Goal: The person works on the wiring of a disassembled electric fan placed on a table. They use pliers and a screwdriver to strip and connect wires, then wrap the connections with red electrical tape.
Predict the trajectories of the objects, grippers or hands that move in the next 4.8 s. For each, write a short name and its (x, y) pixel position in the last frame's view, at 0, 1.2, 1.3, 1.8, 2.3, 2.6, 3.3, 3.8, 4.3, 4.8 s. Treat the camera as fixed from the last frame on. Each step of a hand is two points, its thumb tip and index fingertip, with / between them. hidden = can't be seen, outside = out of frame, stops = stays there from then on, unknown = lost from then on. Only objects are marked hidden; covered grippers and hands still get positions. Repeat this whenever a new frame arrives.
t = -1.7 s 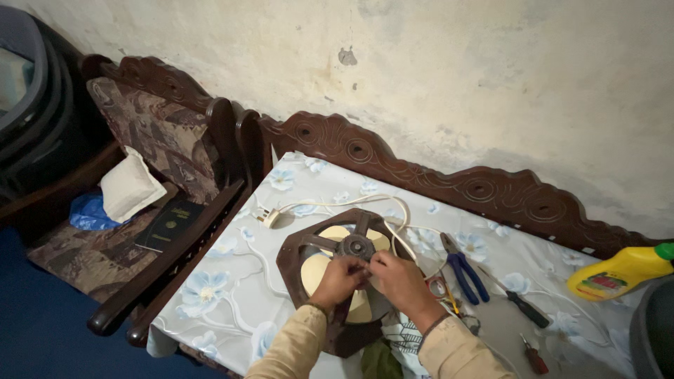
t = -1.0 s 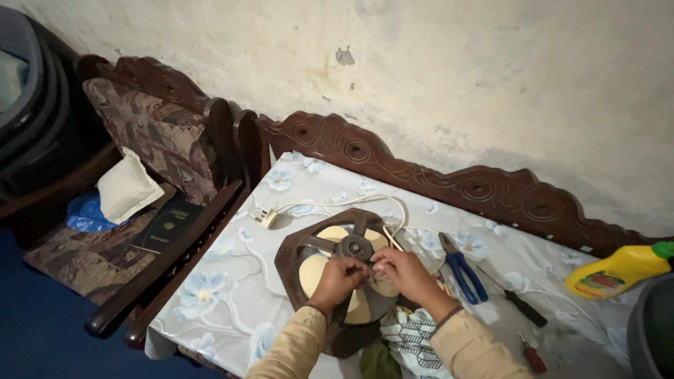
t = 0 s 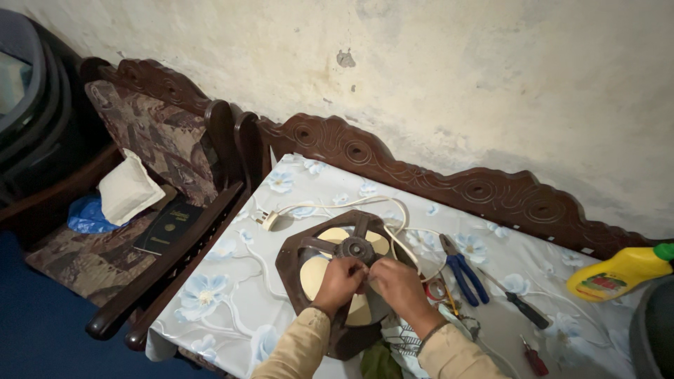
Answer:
right hand: (378, 277)/(373, 273) (374, 279)/(374, 273) (374, 282)/(374, 276) (379, 279)/(381, 270) (382, 276)/(390, 267) (378, 279)/(378, 271) (376, 278)/(379, 276) (378, 282)/(376, 274) (376, 282)/(382, 279) (379, 284)/(381, 278)

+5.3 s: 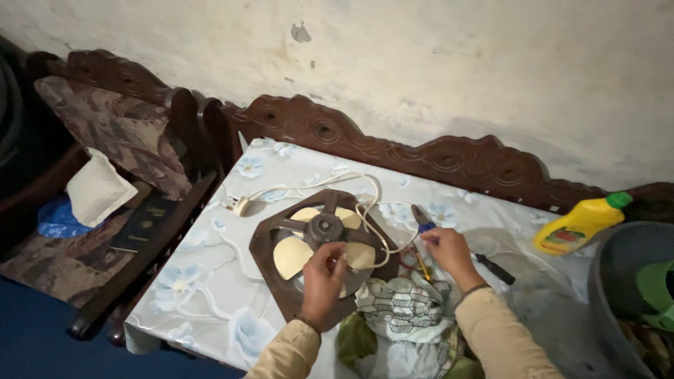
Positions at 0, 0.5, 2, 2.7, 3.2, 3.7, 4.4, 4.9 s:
red electrical tape roll: (409, 259) (406, 260) (358, 285) (327, 280) (335, 273) (345, 262) (357, 248) (401, 242)
scissors with yellow and red handles: (423, 268) (423, 268) (423, 268) (423, 268) (423, 268) (423, 268) (423, 268) (414, 249)
left hand: (344, 258)/(343, 247) (384, 289)/(385, 285) (348, 287)/(343, 275) (322, 266)/(327, 254) (343, 276)/(339, 257) (338, 272)/(331, 265) (358, 249)/(357, 251) (391, 239)/(392, 222)
right hand: (425, 242)/(424, 235) (411, 268)/(408, 268) (369, 277)/(355, 268) (357, 259)/(346, 257) (344, 269)/(334, 261) (342, 264)/(351, 264) (445, 242)/(449, 238) (407, 258)/(415, 257)

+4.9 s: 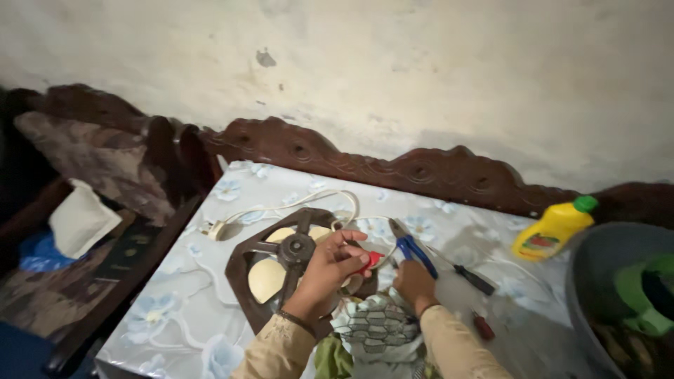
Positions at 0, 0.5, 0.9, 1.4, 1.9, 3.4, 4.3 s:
red electrical tape roll: (370, 262) (364, 243) (363, 241) (368, 254) (368, 256) (376, 282) (373, 279)
scissors with yellow and red handles: (395, 264) (411, 269) (395, 278) (389, 275) (383, 269) hidden hidden
left hand: (362, 258)/(364, 241) (359, 246)/(365, 227) (358, 243)/(363, 221) (361, 258)/(362, 215) (364, 261)/(366, 211) (387, 269)/(396, 224) (367, 273)/(374, 235)
right hand: (394, 272)/(402, 271) (414, 251)/(408, 270) (400, 261)/(389, 265) (395, 261)/(395, 279) (397, 262)/(389, 277) (405, 268)/(392, 267) (392, 272)/(377, 266)

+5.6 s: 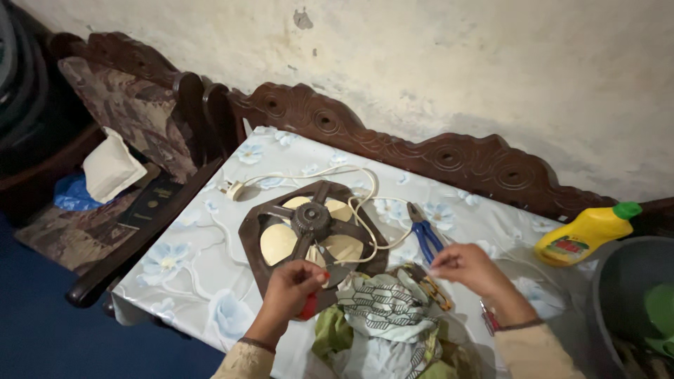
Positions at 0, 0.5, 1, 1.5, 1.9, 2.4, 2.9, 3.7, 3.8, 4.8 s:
red electrical tape roll: (306, 305) (317, 299) (331, 285) (334, 277) (334, 271) hidden hidden (315, 272) (321, 270) (329, 261)
white power cord with plug: (374, 182) (370, 180) (365, 176) stops
left hand: (324, 276)/(322, 275) (320, 272)/(316, 268) (325, 256)/(321, 256) (324, 252)/(320, 250) (326, 249)/(317, 245) (326, 250)/(315, 243) (321, 251)/(315, 240) (318, 271)/(311, 258) (314, 270)/(311, 254) (323, 256)/(328, 247)
right hand: (434, 273)/(434, 267) (353, 261)/(351, 253) (336, 257)/(332, 250) (330, 250)/(332, 247) (332, 245)/(335, 241) (329, 246)/(329, 244) (331, 250)/(330, 245) (330, 247)/(333, 243) (330, 248)/(332, 243) (335, 251)/(333, 240)

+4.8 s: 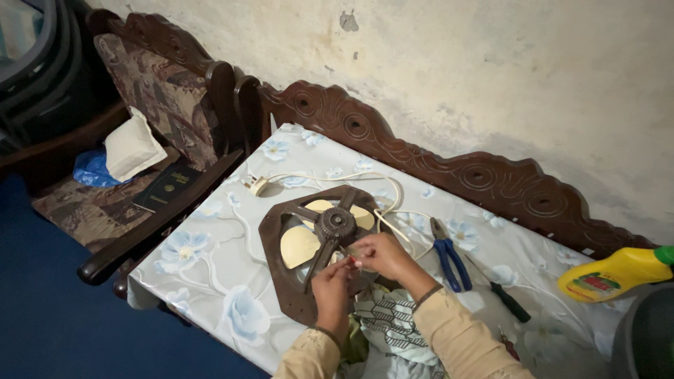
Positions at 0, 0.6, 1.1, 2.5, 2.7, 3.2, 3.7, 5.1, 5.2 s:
red electrical tape roll: (351, 272) (355, 276) (357, 277) (356, 257) (357, 258) (364, 248) (369, 258) (354, 278) (356, 278)
left hand: (345, 266)/(351, 257) (346, 264)/(354, 262) (348, 265)/(355, 261) (346, 261)/(351, 261) (345, 264)/(351, 261) (351, 257)/(354, 257) (347, 250)/(358, 254) (350, 266)/(355, 260) (351, 264)/(355, 258)
right hand: (358, 263)/(356, 251) (357, 263)/(353, 254) (358, 261)/(353, 254) (363, 269)/(351, 246) (361, 269)/(353, 242) (370, 262)/(363, 235) (376, 265)/(377, 253) (365, 260)/(363, 253) (365, 259)/(365, 254)

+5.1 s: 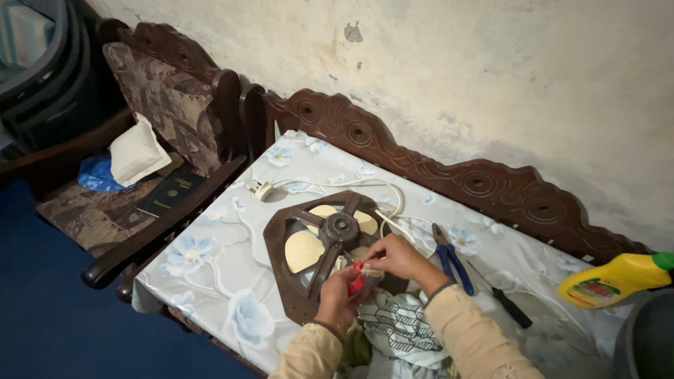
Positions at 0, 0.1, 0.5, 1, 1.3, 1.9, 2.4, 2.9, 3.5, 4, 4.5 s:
red electrical tape roll: (356, 284) (357, 284) (360, 283) (357, 271) (360, 266) (365, 256) (366, 253) (360, 273) (361, 289) (357, 287) (358, 275)
left hand: (352, 272)/(357, 266) (353, 271)/(357, 265) (354, 271)/(354, 269) (351, 278)/(338, 266) (355, 278)/(359, 269) (352, 264)/(358, 264) (354, 262)/(357, 267) (348, 262)/(354, 262) (356, 266)/(359, 260) (356, 267)/(354, 259) (360, 266)/(358, 263)
right hand: (367, 266)/(365, 259) (367, 265)/(367, 261) (358, 265)/(362, 265) (360, 263)/(362, 265) (358, 263)/(359, 265) (370, 269)/(363, 259) (365, 256)/(363, 261) (362, 289)/(366, 282) (375, 276)/(368, 267) (367, 274)/(369, 270) (367, 268)/(366, 258)

